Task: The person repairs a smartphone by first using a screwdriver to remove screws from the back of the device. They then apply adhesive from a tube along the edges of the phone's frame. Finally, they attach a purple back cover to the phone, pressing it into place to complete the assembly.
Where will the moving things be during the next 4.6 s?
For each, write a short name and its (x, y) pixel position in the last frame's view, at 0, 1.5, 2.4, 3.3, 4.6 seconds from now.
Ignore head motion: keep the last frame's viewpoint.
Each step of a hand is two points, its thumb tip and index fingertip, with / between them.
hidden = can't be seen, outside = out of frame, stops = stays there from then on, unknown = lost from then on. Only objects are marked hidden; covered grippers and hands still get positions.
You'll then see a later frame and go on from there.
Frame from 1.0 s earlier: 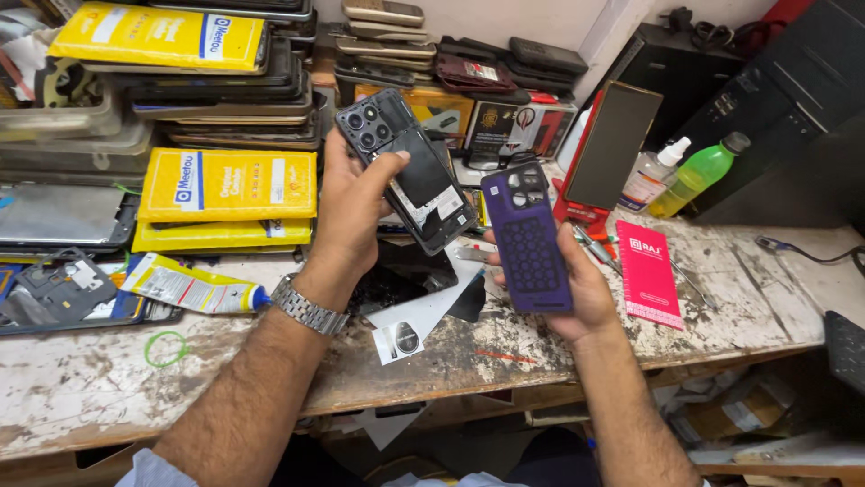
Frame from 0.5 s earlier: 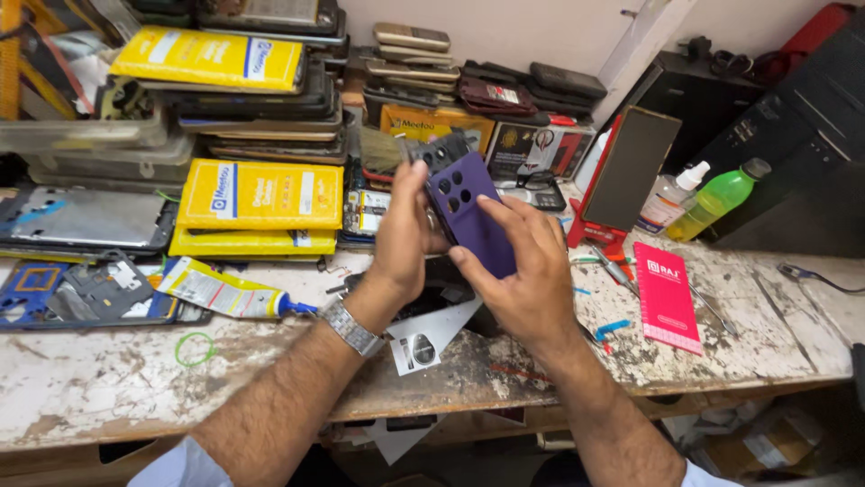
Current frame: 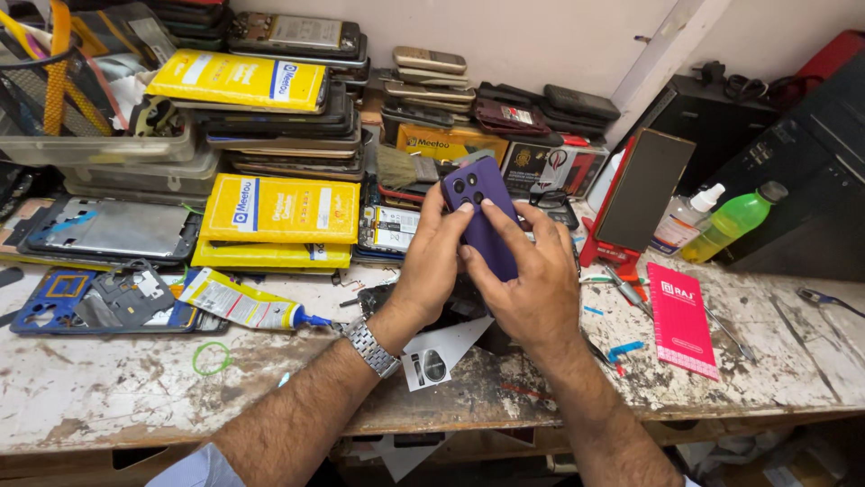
black smartphone: (484, 219) (506, 260) (470, 207) (445, 184) (472, 226)
purple phone back cover: (487, 219) (506, 260) (470, 207) (445, 184) (472, 226)
left hand: (462, 207)/(466, 176) (500, 218)/(509, 203) (450, 172)/(457, 154) (437, 167)/(406, 120) (440, 167)/(464, 172)
right hand: (466, 254)/(488, 203) (543, 190)/(525, 192) (507, 214)/(498, 210) (507, 224)/(499, 219) (494, 232)/(485, 218)

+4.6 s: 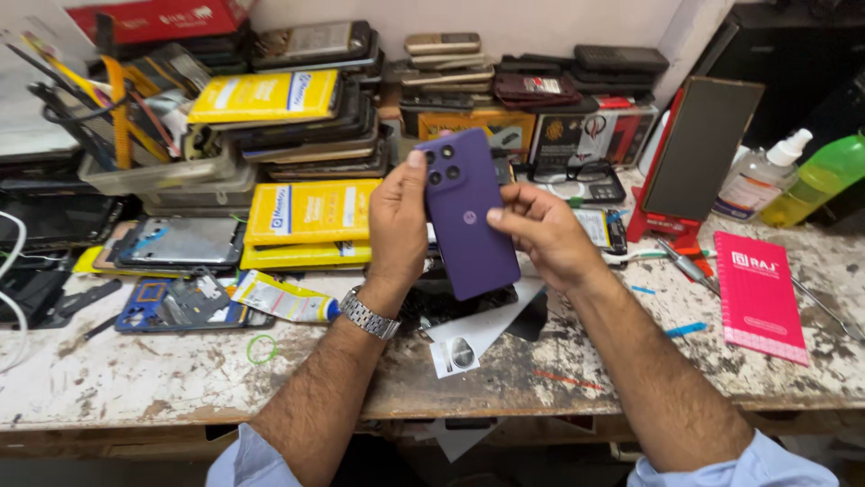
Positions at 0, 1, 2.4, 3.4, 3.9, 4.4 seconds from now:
black smartphone: (468, 214) (497, 264) (498, 205) (495, 183) (477, 214) (486, 205)
purple phone back cover: (468, 214) (497, 264) (498, 205) (504, 181) hidden hidden
left hand: (418, 159)/(451, 159) (493, 210)/(499, 208) (469, 207)/(479, 194) (490, 205)/(481, 176) (474, 201)/(492, 197) (485, 204)/(483, 176)
right hand: (494, 216)/(486, 203) (519, 198)/(509, 190) (518, 210)/(504, 198) (493, 211)/(512, 214) (505, 227)/(519, 195) (513, 220)/(517, 193)

